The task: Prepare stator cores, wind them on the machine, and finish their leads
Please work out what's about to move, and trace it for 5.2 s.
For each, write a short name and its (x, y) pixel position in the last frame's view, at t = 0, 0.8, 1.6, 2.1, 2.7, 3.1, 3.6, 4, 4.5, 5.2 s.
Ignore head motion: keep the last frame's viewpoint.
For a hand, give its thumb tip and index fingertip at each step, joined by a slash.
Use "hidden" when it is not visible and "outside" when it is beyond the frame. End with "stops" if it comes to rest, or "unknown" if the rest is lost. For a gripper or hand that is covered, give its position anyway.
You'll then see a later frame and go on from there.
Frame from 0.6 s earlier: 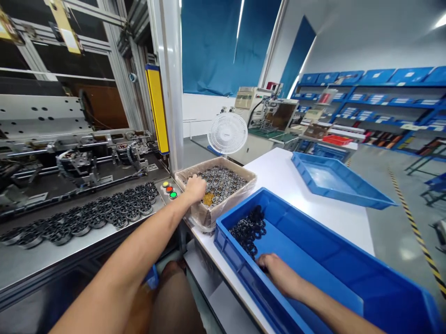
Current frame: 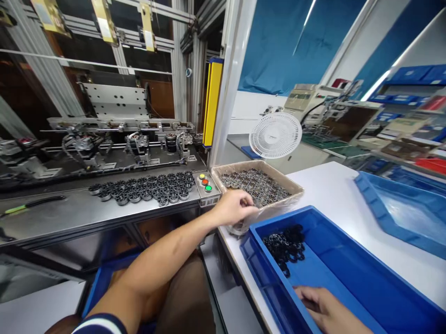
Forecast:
steel stator core: (244, 201) (236, 327) (229, 328) (231, 324) (218, 273) (228, 300) (230, 302) (233, 316) (230, 322) (133, 230)
black plastic insulator cap: hidden outside outside outside (230, 290) (225, 303) (221, 302) (230, 317) (228, 323) hidden
black plastic insulator cap: hidden hidden hidden hidden hidden (288, 274) (253, 313) (249, 329) outside hidden
left hand: (257, 211)/(252, 203) outside/(255, 314) outside/(261, 317) outside/(256, 310) (230, 293)/(233, 270) (235, 325)/(241, 289) outside/(242, 288) outside/(251, 304) outside/(252, 309) (132, 239)/(135, 225)

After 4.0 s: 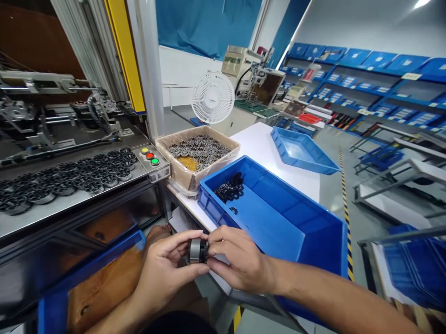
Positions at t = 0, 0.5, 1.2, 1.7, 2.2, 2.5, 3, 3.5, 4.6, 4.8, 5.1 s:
steel stator core: (195, 250) (193, 256) (59, 234) outside outside stops
left hand: (208, 268)/(203, 234) (208, 280)/(204, 237) (52, 242)/(52, 226) outside outside outside unknown
right hand: (210, 258)/(208, 256) (209, 268)/(202, 252) unknown

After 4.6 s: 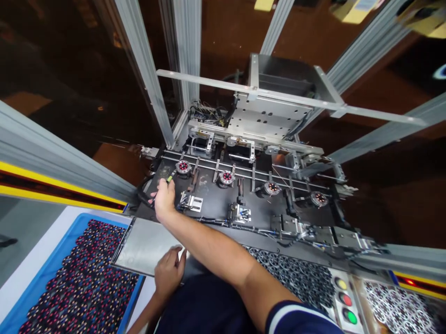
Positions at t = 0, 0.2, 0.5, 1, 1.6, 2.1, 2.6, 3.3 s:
green and black handled cutters: (174, 194) (170, 180) (170, 180) (185, 217) (217, 196) (217, 202) (277, 220) (275, 211)

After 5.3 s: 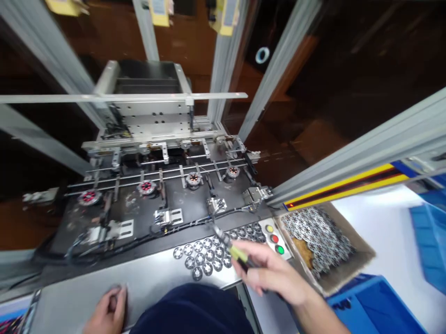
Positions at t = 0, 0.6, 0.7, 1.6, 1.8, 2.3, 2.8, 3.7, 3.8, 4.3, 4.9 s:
green and black handled cutters: (238, 254) (152, 276) (154, 275) (160, 268) stops
red wound stator: (88, 198) (88, 198) (88, 198) (93, 195) (97, 195) (95, 196) (59, 203) (108, 283) stops
red wound stator: (147, 187) (147, 187) (147, 187) (149, 186) (150, 185) (149, 186) (144, 196) (124, 276) stops
right hand: (240, 269)/(224, 243) (151, 311)/(157, 269) (156, 305)/(158, 273) (146, 193)/(142, 186) (147, 194)/(142, 187) (146, 194)/(142, 188) (134, 203)/(131, 203) (227, 181)/(223, 179) (235, 173)/(233, 170) stops

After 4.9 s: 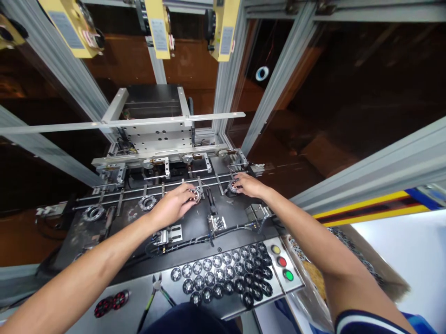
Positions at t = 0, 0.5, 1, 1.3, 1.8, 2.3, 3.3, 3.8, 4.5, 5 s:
copper wound stator: (194, 195) (164, 237) (75, 313) outside (90, 326) stops
copper wound stator: (236, 186) (236, 185) (204, 212) (115, 328) (112, 317) stops
stator core with black caps: hidden hidden hidden hidden (186, 304) (188, 309) outside outside (90, 209) (94, 211)
left hand: (194, 202)/(196, 199) (163, 245)/(157, 225) (88, 319)/(57, 301) outside/(81, 328) outside outside outside outside (79, 324)/(69, 314) (81, 323)/(70, 313)
right hand: (233, 188)/(231, 183) (232, 187)/(230, 182) (205, 224)/(201, 222) outside (194, 306)/(188, 300) (188, 316)/(188, 317) outside outside (87, 214)/(84, 210) (89, 216)/(89, 211)

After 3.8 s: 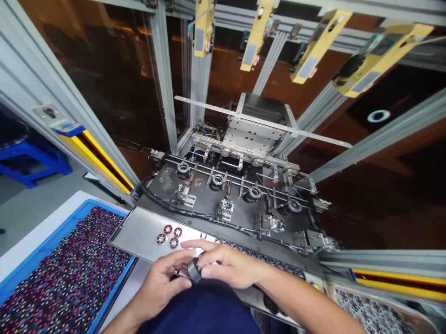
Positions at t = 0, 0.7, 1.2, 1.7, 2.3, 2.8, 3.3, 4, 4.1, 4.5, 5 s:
stator core with black caps: (194, 270) (183, 166) stops
stator core with black caps: hidden hidden hidden hidden hidden (224, 265) (209, 271) (209, 266) (208, 265) (212, 273) (220, 177)
left hand: (185, 274)/(189, 250) (157, 233)/(151, 223) (157, 232)/(152, 223) (158, 232)/(153, 223) (158, 231)/(153, 223) (157, 238)/(147, 225) (206, 267)/(210, 255) (206, 269)/(205, 257) (206, 268)/(206, 257) (213, 283)/(214, 267) (185, 236)/(179, 225)
right hand: (202, 275)/(198, 281) (182, 168)/(180, 164) (180, 170)/(179, 167) (190, 172)/(183, 169) (231, 210)/(221, 196) (221, 271)/(220, 267) (210, 281)/(206, 265) (213, 274)/(207, 265) (213, 274)/(207, 262) (224, 278)/(219, 285) (219, 178)/(218, 180)

